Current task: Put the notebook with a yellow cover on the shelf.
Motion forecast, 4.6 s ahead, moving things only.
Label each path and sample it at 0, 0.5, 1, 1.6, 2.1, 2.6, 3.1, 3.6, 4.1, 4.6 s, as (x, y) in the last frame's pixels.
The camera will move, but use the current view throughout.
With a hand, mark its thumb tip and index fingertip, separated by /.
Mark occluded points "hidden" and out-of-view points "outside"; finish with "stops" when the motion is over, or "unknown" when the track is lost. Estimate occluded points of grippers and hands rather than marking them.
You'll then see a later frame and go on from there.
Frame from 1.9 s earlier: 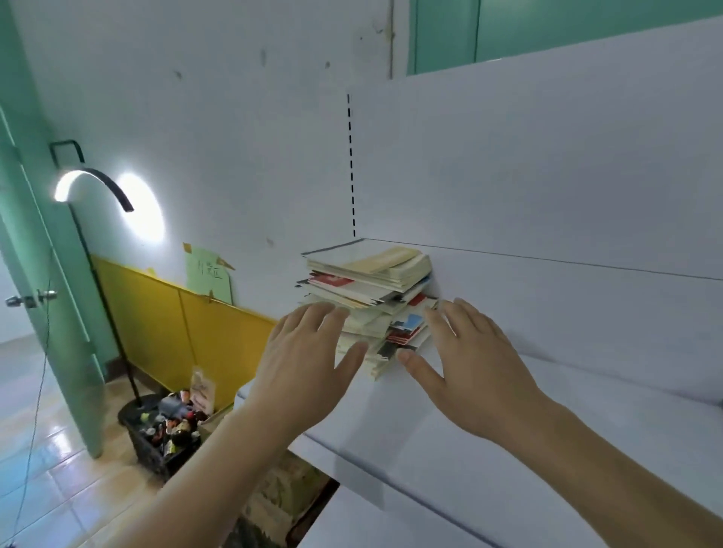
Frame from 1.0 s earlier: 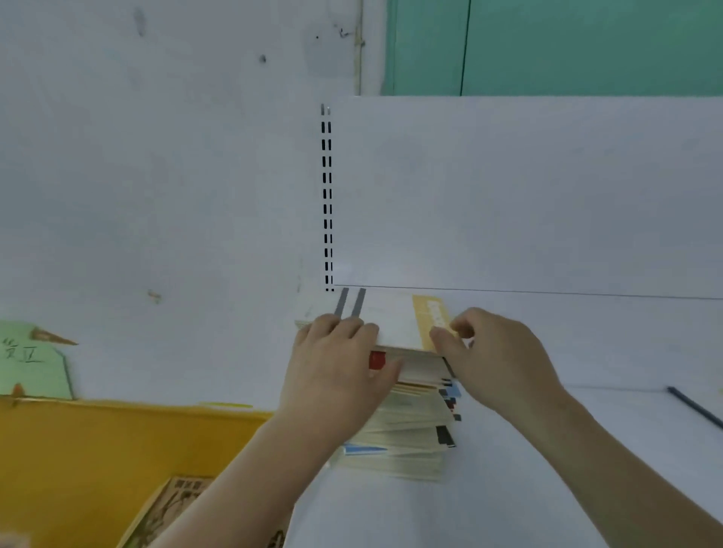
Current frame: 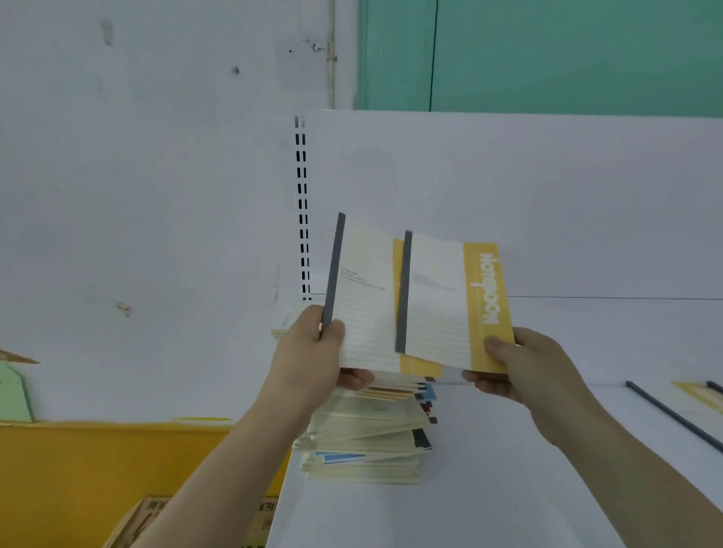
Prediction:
yellow and white notebooks: (420, 301) (521, 305) outside (718, 414) (684, 428) (670, 428) (663, 425) (654, 397) stops
left hand: (333, 320)/(348, 320) (446, 341)/(466, 340) outside outside outside outside/(709, 439) outside/(721, 444) outside/(719, 431) (693, 547)/(601, 472) (462, 423)/(413, 387)
right hand: (491, 340)/(479, 337) (606, 357)/(585, 360) outside outside outside outside outside outside outside/(701, 454) (525, 415)/(492, 376)

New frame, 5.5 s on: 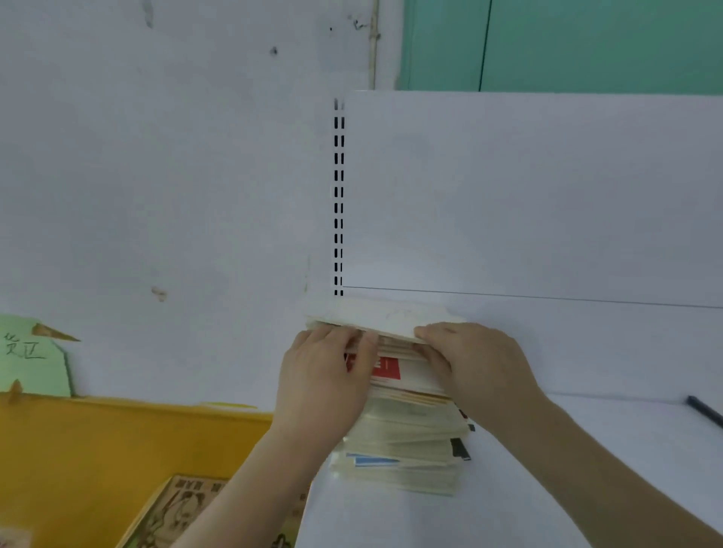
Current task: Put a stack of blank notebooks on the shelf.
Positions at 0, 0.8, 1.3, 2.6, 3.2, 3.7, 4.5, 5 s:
stack of cream notebooks: (382, 318) (427, 254) (420, 266) (286, 343) (394, 350) (347, 358) (290, 348) (400, 365)
left hand: (370, 329)/(367, 339) (393, 278)/(376, 284) (367, 284)/(375, 273) (251, 318)/(256, 315) (314, 308)/(327, 308) (319, 342)/(318, 321) (262, 330)/(259, 319) (350, 329)/(350, 329)
right hand: (422, 336)/(418, 345) (501, 258)/(482, 257) (458, 300)/(461, 283) (464, 340)/(449, 333) (437, 331)/(434, 314) (422, 309)/(414, 269) (497, 315)/(470, 299) (443, 369)/(425, 353)

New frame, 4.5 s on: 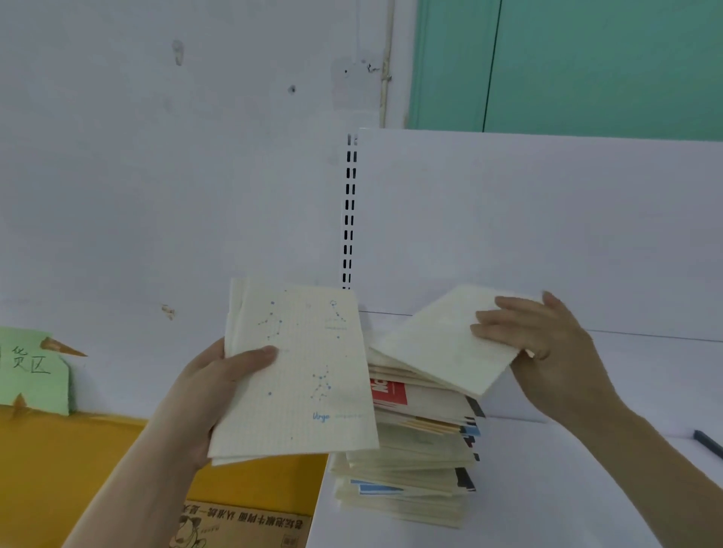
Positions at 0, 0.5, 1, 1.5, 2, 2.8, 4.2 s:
stack of cream notebooks: (296, 371) (406, 391) (497, 404) (695, 475) (703, 492) (674, 490) (684, 484)
left hand: (275, 354)/(271, 342) (361, 356)/(360, 356) (477, 395)/(454, 358) (676, 492)/(643, 437) outside/(698, 486) (661, 475)/(629, 485) (721, 542)/(666, 499)
right hand: (502, 344)/(475, 328) (451, 397)/(433, 382) (552, 385)/(542, 369) outside outside outside outside

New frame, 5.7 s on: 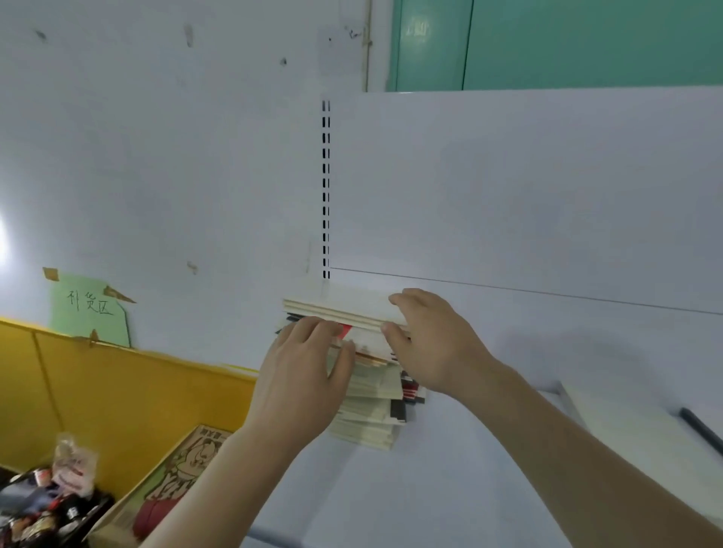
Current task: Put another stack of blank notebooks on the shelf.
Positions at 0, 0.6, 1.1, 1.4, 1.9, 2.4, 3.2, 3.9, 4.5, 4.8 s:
stack of cream notebooks: (345, 303) (350, 296) (318, 271) (298, 282) (292, 287) (321, 264) (270, 292) (332, 270) (504, 355) (575, 410)
left hand: (347, 342)/(343, 329) (353, 284)/(344, 324) (275, 247)/(288, 245) (247, 256)/(260, 257) (244, 257)/(249, 247) (297, 274)/(303, 257) (227, 267)/(230, 260) (301, 256)/(316, 250) (470, 349)/(464, 326) (558, 412)/(520, 382)
right hand: (386, 317)/(392, 291) (371, 310)/(381, 326) (356, 306)/(370, 285) (357, 315)/(382, 330) (393, 266)/(397, 268) (295, 309)/(302, 292) (371, 304)/(369, 281) (326, 317)/(343, 290) (543, 357)/(545, 348) (616, 438)/(632, 420)

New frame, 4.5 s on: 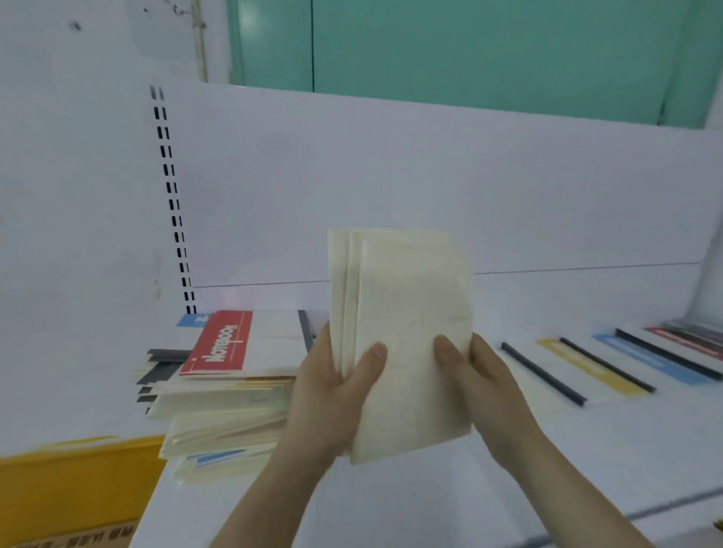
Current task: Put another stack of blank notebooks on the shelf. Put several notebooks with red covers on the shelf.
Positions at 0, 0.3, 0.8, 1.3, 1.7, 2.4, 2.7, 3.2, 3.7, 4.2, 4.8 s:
stack of cream notebooks: (403, 342) (460, 372) (454, 390) (468, 377) (501, 362) (490, 378) (504, 373) (498, 373) (500, 374) (493, 371) (493, 371)
left hand: (379, 346)/(371, 326) (455, 380)/(417, 361) (448, 389)/(414, 374) (452, 379)/(428, 384) (469, 350)/(460, 366) (466, 362)/(455, 383) (521, 379)/(467, 347) (508, 416)/(475, 368) (506, 418)/(474, 366) (500, 394)/(453, 359) (302, 384)/(282, 359)
right hand: (438, 337)/(434, 328) (491, 385)/(496, 367) (489, 400)/(493, 380) (508, 401)/(504, 376) (536, 363)/(529, 361) (520, 368)/(531, 378) (534, 378)/(523, 355) (543, 412)/(524, 375) (549, 411)/(526, 374) (517, 384)/(499, 352) (348, 387)/(345, 342)

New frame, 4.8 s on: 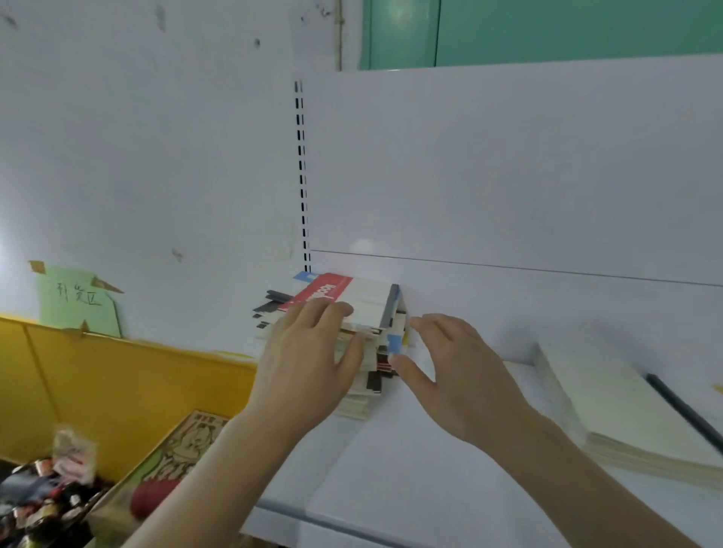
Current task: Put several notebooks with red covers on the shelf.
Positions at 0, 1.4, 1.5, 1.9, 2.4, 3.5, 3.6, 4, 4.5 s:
red and white notebook: (348, 299) (353, 262) (349, 271) (345, 350) (290, 309) (252, 299) (258, 293) (263, 287) (279, 361)
red and white notebook: hidden hidden hidden hidden (364, 305) (311, 372) (285, 389) (260, 382) (275, 373)
left hand: (356, 337)/(346, 313) (309, 263)/(302, 253) (307, 257)/(291, 238) (358, 282)/(353, 252) (270, 262)/(260, 282) (205, 273)/(225, 273) (208, 272)/(229, 273) (233, 321)/(249, 310) (258, 343)/(272, 339)
right hand: (395, 351)/(407, 312) (381, 264)/(378, 260) (387, 259)/(376, 249) (374, 281)/(360, 276) (387, 293)/(396, 332) (358, 295)/(347, 299) (332, 303)/(324, 306) (275, 277)/(305, 243) (375, 272)/(396, 266)

